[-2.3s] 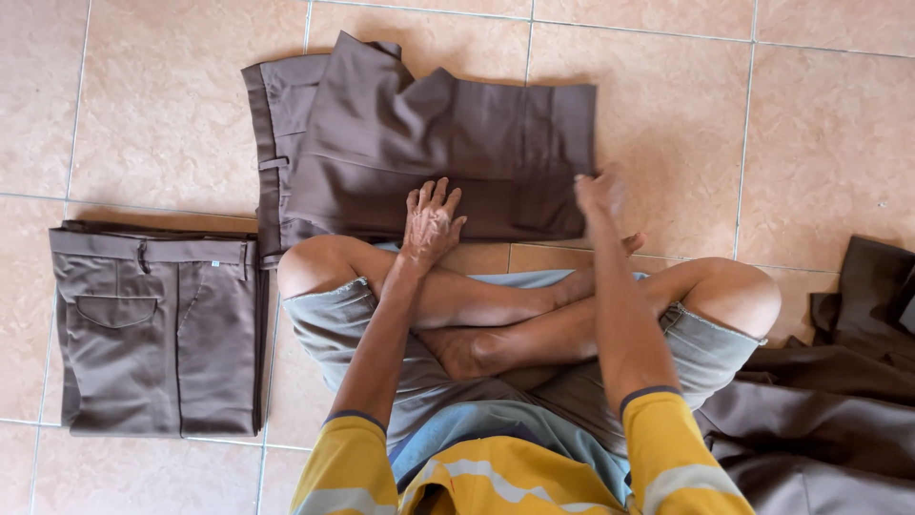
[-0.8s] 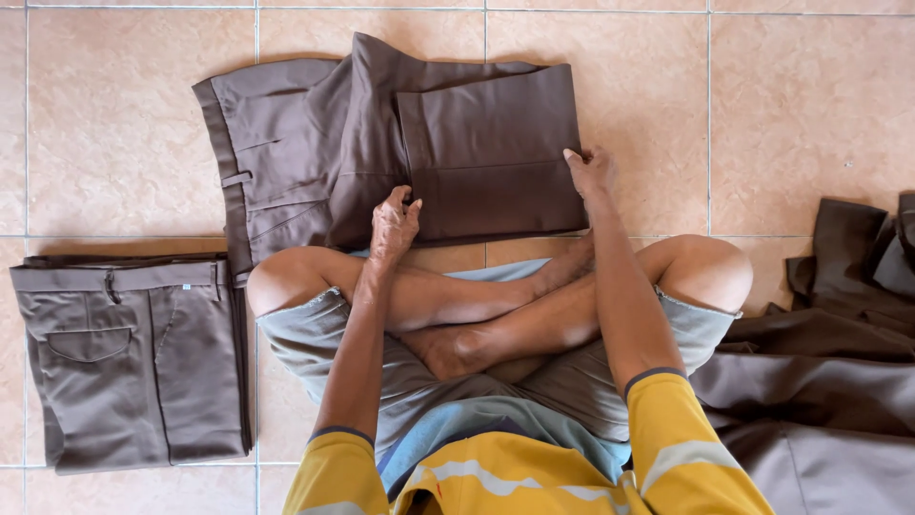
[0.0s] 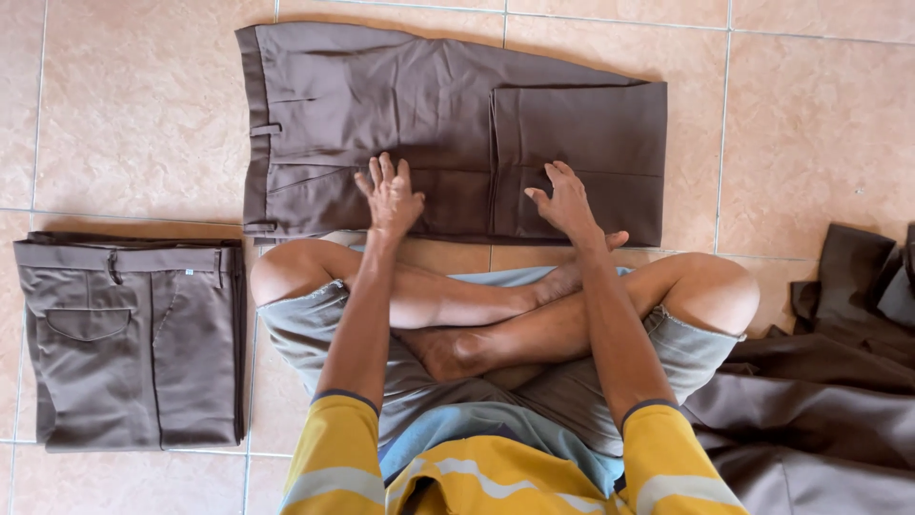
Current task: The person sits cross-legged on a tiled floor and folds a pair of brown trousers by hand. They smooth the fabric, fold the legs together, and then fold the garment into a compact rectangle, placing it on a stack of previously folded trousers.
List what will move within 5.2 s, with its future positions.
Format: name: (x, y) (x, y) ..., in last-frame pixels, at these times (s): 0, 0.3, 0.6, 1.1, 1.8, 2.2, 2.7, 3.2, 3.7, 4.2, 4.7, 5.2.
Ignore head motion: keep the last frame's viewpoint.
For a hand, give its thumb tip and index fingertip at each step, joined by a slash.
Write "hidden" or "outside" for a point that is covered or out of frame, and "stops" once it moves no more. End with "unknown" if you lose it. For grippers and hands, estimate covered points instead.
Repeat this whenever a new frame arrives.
brown trousers: (446, 140) (448, 139) (450, 141) (412, 137) (447, 149) (398, 143) (416, 139) (469, 131) (458, 132) (454, 136) (369, 121) (437, 112)
left hand: (421, 194)/(408, 168) (503, 185)/(472, 176) (490, 171)/(483, 167) (418, 168)/(410, 163) (467, 203)/(464, 183) (478, 216)/(486, 219) (471, 217)/(485, 219) (388, 161)/(375, 165) (360, 173)/(353, 178) (377, 170)/(360, 172) (381, 102)/(382, 82) (499, 215)/(501, 191)
right hand: (528, 191)/(548, 165) (536, 184)/(551, 164) (550, 175)/(559, 158) (585, 163)/(602, 161) (658, 127)/(672, 144) (450, 51)/(447, 47) (509, 179)/(524, 188) (576, 169)/(575, 179) (538, 163)/(576, 150) (527, 155)/(549, 135) (429, 62)/(396, 65) (553, 155)/(518, 158)

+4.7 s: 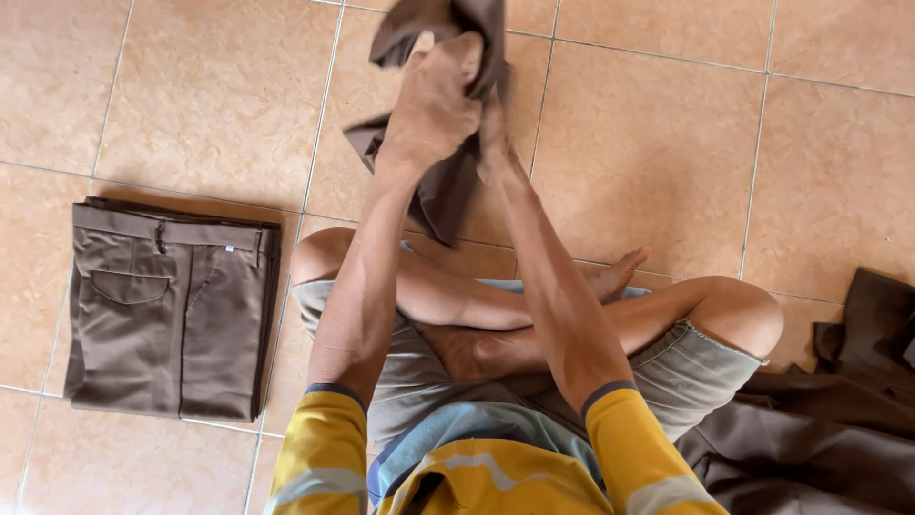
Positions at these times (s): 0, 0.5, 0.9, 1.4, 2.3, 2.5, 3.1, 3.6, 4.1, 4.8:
brown trousers: (436, 122) (488, 124) (506, 125) (507, 125) (540, 135) (543, 141) (539, 144) (541, 146) (542, 142) (484, 141)
left hand: (457, 103)/(463, 84) (538, 227)/(543, 203) (484, 230)/(479, 201) (500, 230)/(493, 203) (448, 187)/(426, 178) (487, 232)/(483, 225) (427, 129)/(425, 144) (423, 122)/(419, 130) (471, 206)/(439, 186) (477, 207)/(428, 163)
right hand: (496, 74)/(460, 75) (594, 175)/(558, 175) (560, 187)/(586, 178) (554, 168)/(579, 175) (575, 197)/(602, 174) (592, 199)/(607, 169) (501, 272)/(502, 247) (490, 277)/(496, 258) (502, 254)/(503, 253) (565, 188)/(584, 193)

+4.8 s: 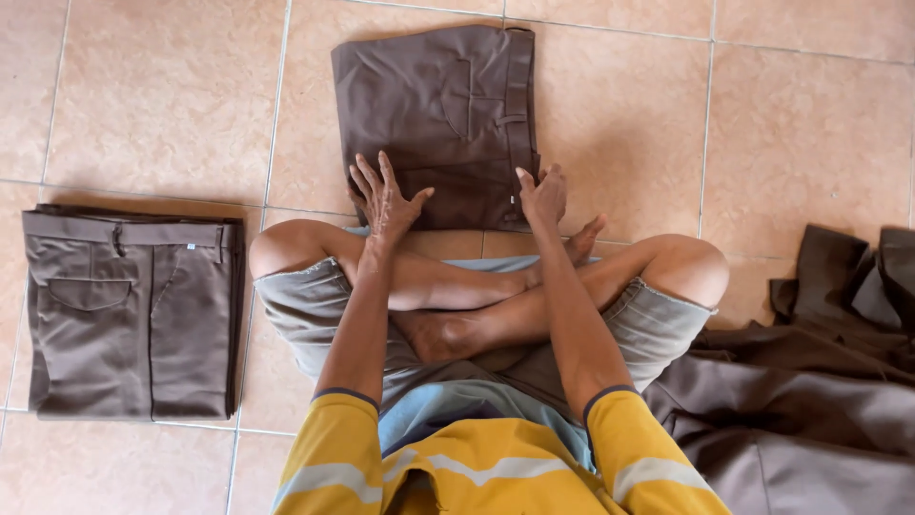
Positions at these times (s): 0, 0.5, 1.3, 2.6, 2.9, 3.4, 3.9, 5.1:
brown trousers: (437, 129) (460, 129) (461, 129) (462, 130) (460, 126) (472, 138) stops
left hand: (435, 195)/(383, 154) (439, 183)/(388, 143) (441, 166)/(407, 123) (447, 171)/(416, 130) (447, 171)/(416, 132) (406, 169)/(383, 147) (396, 160)/(366, 155) (405, 168)/(368, 149)
right hand: (523, 171)/(543, 175) (510, 177)/(545, 153) (452, 180)/(486, 143) (538, 169)/(573, 164) (529, 176)/(543, 146) (559, 156)/(571, 162) (553, 165)/(575, 168) (536, 174)/(573, 168)

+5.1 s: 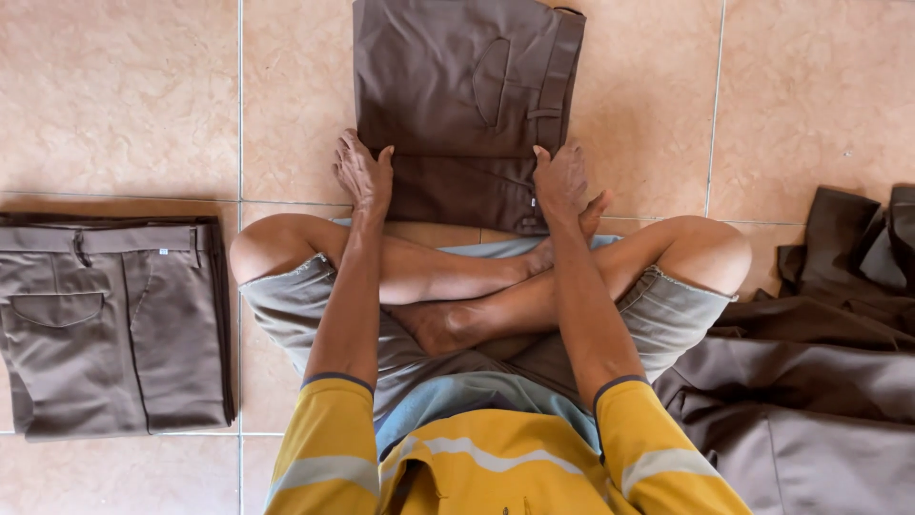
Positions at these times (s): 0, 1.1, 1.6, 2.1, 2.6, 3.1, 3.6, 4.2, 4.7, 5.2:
brown trousers: (465, 112) (468, 107) (459, 104) (265, 125) outside (78, 352) (48, 351) (100, 336) stops
left hand: (394, 148)/(350, 130) (389, 138)/(357, 127) (378, 126)/(351, 108) (159, 189)/(138, 207) outside (122, 423)/(140, 424) (151, 393)/(112, 410) (151, 305)/(83, 335) (364, 158)/(279, 114) (732, 279)/(760, 199)
right hand: (536, 147)/(575, 138) (534, 135)/(575, 128) (537, 106)/(554, 99) (373, 52)/(401, 55) outside (148, 245)/(120, 215) (137, 275)/(107, 245) (149, 196)/(131, 137) (498, 122)/(546, 66) (757, 315)/(843, 312)

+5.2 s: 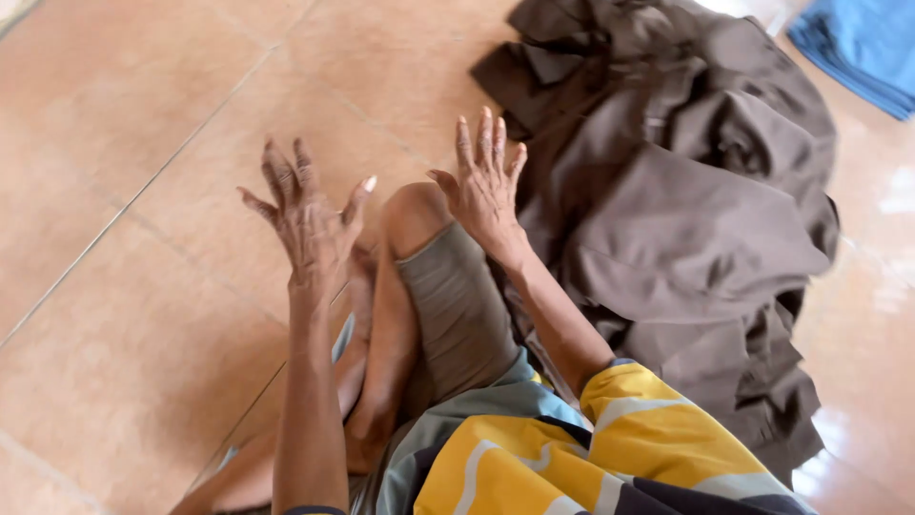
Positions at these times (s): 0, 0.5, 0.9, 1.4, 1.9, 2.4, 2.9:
brown trousers: (701, 207) (701, 207) (699, 187) (698, 180) (676, 134) (397, 104) (197, 224)
left hand: (369, 185)/(299, 137) (638, 193)/(625, 105) (614, 217)/(633, 190) (588, 213)/(596, 203) (507, 137)/(516, 103) (249, 196)/(217, 179) (198, 394)/(162, 398)
right hand: (430, 177)/(461, 120) (576, 259)/(658, 196) (582, 272)/(657, 222) (599, 243)/(686, 203) (552, 144)/(569, 116) (299, 168)/(258, 120) (215, 266)/(208, 236)

